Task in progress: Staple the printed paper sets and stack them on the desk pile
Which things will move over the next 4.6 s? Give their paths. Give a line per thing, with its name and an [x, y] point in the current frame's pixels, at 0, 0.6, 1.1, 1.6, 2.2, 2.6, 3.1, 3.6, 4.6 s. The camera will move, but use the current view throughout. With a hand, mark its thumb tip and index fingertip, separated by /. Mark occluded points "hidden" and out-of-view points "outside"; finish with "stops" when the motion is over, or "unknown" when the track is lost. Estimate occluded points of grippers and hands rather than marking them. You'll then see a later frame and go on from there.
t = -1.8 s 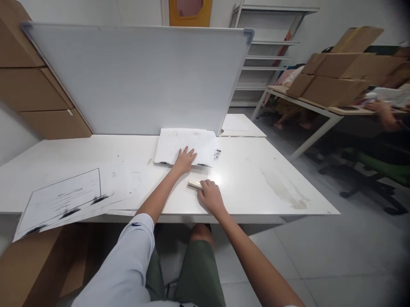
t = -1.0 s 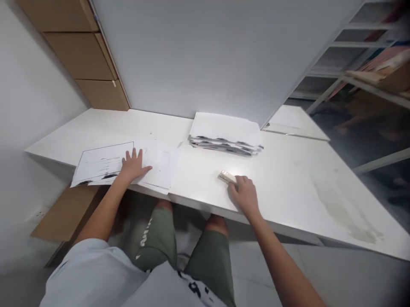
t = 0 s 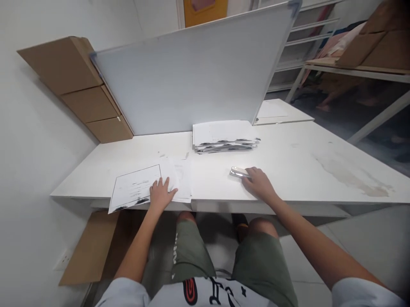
paper set with black border: [138, 188] [137, 192] [155, 190] [189, 199] [192, 190] [196, 189] [209, 178] [202, 187] [239, 127]
left hand: [175, 190]/[167, 179] [168, 185]/[166, 176] [172, 186]/[178, 174] [214, 210]/[219, 195] [218, 208]/[226, 197] [214, 203]/[224, 193] [229, 200]/[237, 190] [218, 190]/[222, 187] [242, 142]/[244, 131]
right hand: [245, 178]/[245, 178] [243, 175]/[243, 173] [241, 175]/[239, 174] [256, 189]/[256, 185] [234, 204]/[234, 204] [241, 196]/[239, 194] [246, 178]/[237, 172] [247, 177]/[238, 171] [242, 178]/[237, 172]

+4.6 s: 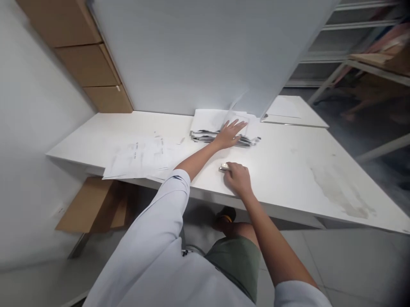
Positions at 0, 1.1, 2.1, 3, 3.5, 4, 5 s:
paper set with black border: [238, 118] [223, 120] [230, 124] stops
paper set with printed text and stamps: [131, 159] [131, 159] [141, 162] [179, 171] [194, 167] [201, 169] [200, 167]
left hand: [238, 135]/[244, 123] [228, 135]/[231, 127] [166, 167]/[157, 160] [208, 178]/[205, 179] [225, 182]/[219, 182] [225, 185]/[223, 184] [218, 184]/[227, 180]
right hand: [228, 171]/[225, 164] [226, 165]/[223, 163] [229, 171]/[229, 164] [229, 164]/[228, 163] [231, 161]/[229, 162] [236, 162]/[233, 162] [230, 165]/[229, 166]

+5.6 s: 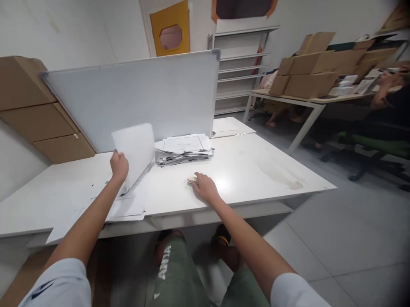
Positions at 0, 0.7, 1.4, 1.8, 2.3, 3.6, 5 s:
cream stapler: [193, 181] [196, 182] [198, 183] [196, 189] [199, 187] [200, 180] [194, 178]
paper set with printed text and stamps: [135, 155] [188, 146] stops
small white paper set: hidden [85, 215] [79, 231] [112, 225] [171, 204] [179, 186] [173, 181]
left hand: [124, 151]/[127, 148] [199, 152]/[200, 141] [94, 232]/[96, 218] [122, 227]/[133, 214] [185, 215]/[192, 203] [201, 197]/[203, 186] [200, 192]/[206, 183]
right hand: [194, 182]/[194, 176] [196, 182]/[197, 177] [200, 186]/[201, 184] [199, 185]/[199, 188] [201, 181]/[204, 187] [207, 170]/[206, 176] [195, 173]/[199, 168]

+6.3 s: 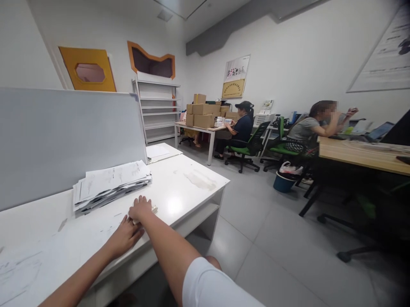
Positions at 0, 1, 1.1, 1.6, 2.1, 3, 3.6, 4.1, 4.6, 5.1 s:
cream stapler: [147, 212] [151, 212] [152, 213] [154, 213] [151, 217] [154, 209] [168, 206] [164, 209] [161, 212] [157, 215]
small white paper set: [109, 232] [112, 228] [115, 226] [116, 229] [123, 233] [134, 238] [115, 159] [123, 185] stops
printed sheet with round seal: [22, 273] [22, 273] [22, 273] [22, 273] [22, 273] [22, 273] [22, 273] [22, 273] outside outside
right hand: [131, 207]/[136, 198] [128, 207]/[137, 198] [130, 207]/[138, 198] [133, 209]/[140, 199] [135, 210]/[140, 203] [145, 198]/[149, 199] [147, 202]/[150, 208] [151, 207]/[155, 214] [151, 207]/[154, 214] [158, 198]/[157, 201]

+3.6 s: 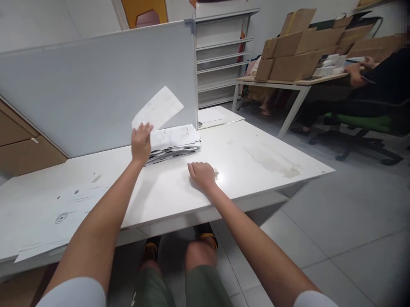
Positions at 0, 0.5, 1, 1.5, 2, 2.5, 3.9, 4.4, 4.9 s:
cream stapler: [213, 174] [208, 176] [204, 178] [199, 180] [198, 175] [201, 176] [204, 180] stops
small white paper set: [158, 110] [167, 142] stops
printed sheet with round seal: [77, 215] [77, 215] [85, 211] [133, 212] [150, 205] [151, 206] [159, 208] [159, 212] [15, 210]
left hand: [147, 133]/[151, 126] [142, 184]/[139, 172] [92, 214]/[97, 210] [171, 209]/[166, 198] [183, 210]/[191, 198] [183, 211]/[190, 197] [197, 215]/[199, 209] [189, 206]/[196, 218] outside
right hand: [190, 164]/[192, 170] [194, 170]/[198, 179] [194, 171]/[197, 178] [203, 163]/[201, 165] [206, 162]/[204, 169] [210, 160]/[206, 167] [213, 164]/[208, 169] stops

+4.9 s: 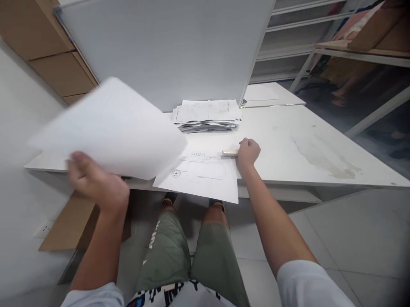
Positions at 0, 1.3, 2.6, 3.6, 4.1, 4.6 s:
printed sheet with round seal: [112, 130] [129, 150] stops
printed paper set with round seal: [200, 172] [194, 162] [191, 167] [197, 169] [198, 169] [199, 164]
left hand: [77, 154]/[98, 151] [190, 178]/[203, 166] [201, 185]/[212, 178] [207, 189]/[216, 180] [205, 188]/[217, 181] [186, 184]/[200, 174]
right hand: [247, 140]/[240, 144] [255, 139]/[247, 142] [265, 134]/[252, 137] [245, 139]/[240, 143] [225, 138]/[220, 136] [232, 130]/[225, 126]

